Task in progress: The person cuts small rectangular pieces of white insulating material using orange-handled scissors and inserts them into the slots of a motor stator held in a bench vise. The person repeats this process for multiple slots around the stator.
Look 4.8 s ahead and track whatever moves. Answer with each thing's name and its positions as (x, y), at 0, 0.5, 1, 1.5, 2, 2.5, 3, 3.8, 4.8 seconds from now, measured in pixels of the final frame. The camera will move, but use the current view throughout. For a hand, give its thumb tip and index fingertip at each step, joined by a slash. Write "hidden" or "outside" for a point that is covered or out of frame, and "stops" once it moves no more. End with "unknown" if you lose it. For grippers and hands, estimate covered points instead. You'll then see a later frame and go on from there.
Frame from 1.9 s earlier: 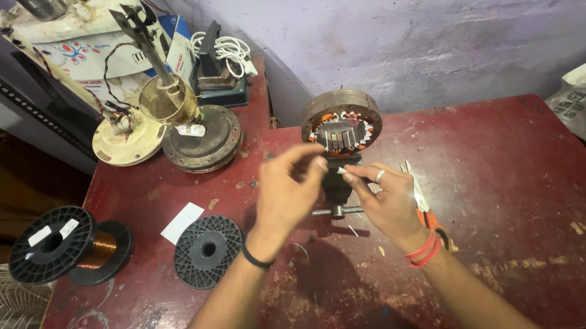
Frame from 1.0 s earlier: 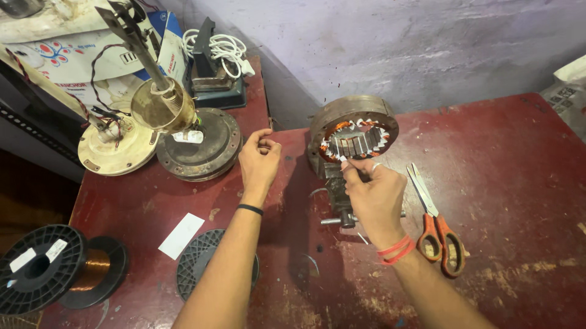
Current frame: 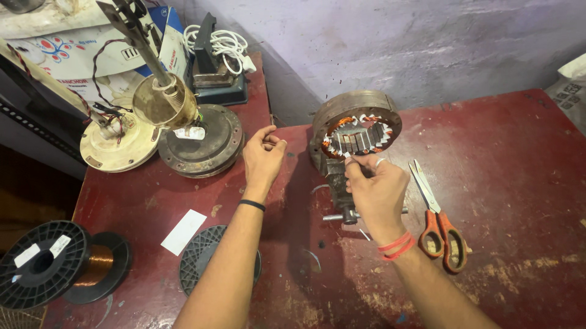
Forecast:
small folded white insulation paper piece: (348, 155) (345, 157) (347, 157) (344, 158) (343, 156) (344, 156) (341, 158) (342, 156) (361, 160)
left hand: (282, 143)/(274, 128) (282, 145)/(274, 129) (281, 145)/(274, 129) (281, 146)/(274, 129) (282, 146)/(275, 130) (284, 146)/(277, 131) (284, 146)/(277, 130) (286, 146)/(279, 131) (338, 163)/(323, 119)
right hand: (349, 159)/(349, 158) (347, 162)/(348, 159) (349, 161)/(347, 158) (346, 161)/(348, 155) (344, 159)/(343, 161) (345, 158)/(344, 159) (343, 159)/(344, 163) (345, 157)/(343, 161) (366, 164)/(365, 161)

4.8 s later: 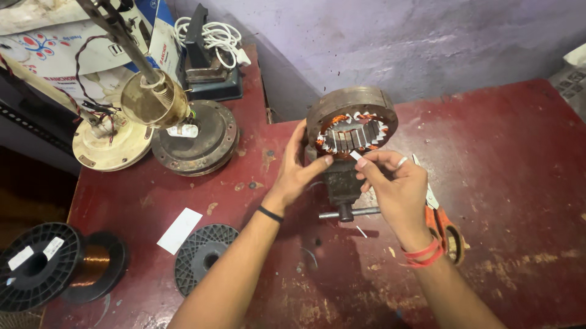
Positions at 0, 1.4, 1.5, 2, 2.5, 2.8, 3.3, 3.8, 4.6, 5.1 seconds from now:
small folded white insulation paper piece: (356, 156) (341, 154) (339, 154) stops
left hand: (333, 160)/(317, 114) (336, 161)/(321, 124) stops
right hand: (361, 161)/(360, 158) (345, 160)/(347, 151) (343, 162)/(344, 151) (336, 156)/(339, 147) (339, 158)/(342, 151) (338, 159)/(341, 152) stops

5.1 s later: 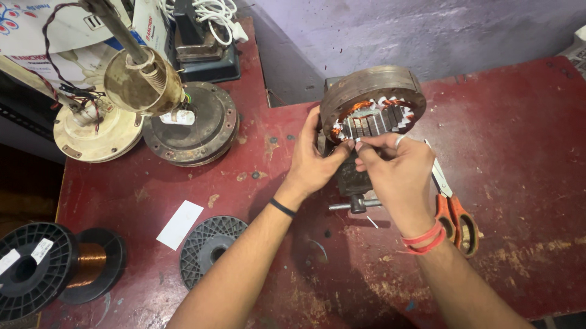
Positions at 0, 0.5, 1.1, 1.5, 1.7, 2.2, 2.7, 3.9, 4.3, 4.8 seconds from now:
small folded white insulation paper piece: (358, 141) (357, 140) (359, 140) (361, 141) (367, 144) (406, 184) (417, 180) (379, 138) (373, 137) (370, 137)
left hand: (351, 143)/(338, 107) (350, 144)/(338, 106) (351, 144)/(338, 105) (354, 143)/(342, 105) (356, 141)/(342, 100) (322, 147)/(314, 145) (407, 188)/(410, 183) (281, 83)/(285, 65) (300, 112)/(306, 96) (308, 116)/(316, 100)
right hand: (362, 143)/(360, 141) (363, 143)/(360, 141) (363, 138)/(362, 141) (366, 141)/(364, 139) (369, 149)/(368, 141) (410, 192)/(408, 179) (429, 192)/(418, 164) (385, 143)/(382, 137) (372, 142)/(378, 132) (371, 144)/(374, 135)

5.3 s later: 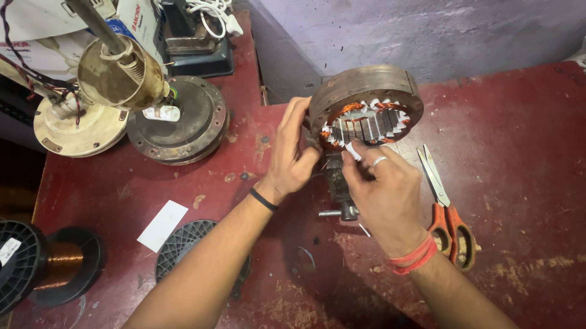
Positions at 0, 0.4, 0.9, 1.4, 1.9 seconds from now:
small folded white insulation paper piece: (353, 152) (349, 147) (396, 168) (462, 233) (432, 236)
left hand: (312, 149)/(320, 100) (313, 151)/(318, 103) (303, 131)/(299, 89) (416, 238)/(420, 217) (424, 236)/(423, 225)
right hand: (346, 155)/(354, 141) (347, 153)/(353, 144) (390, 173)/(397, 159) (466, 241)/(484, 238) (441, 246)/(445, 217)

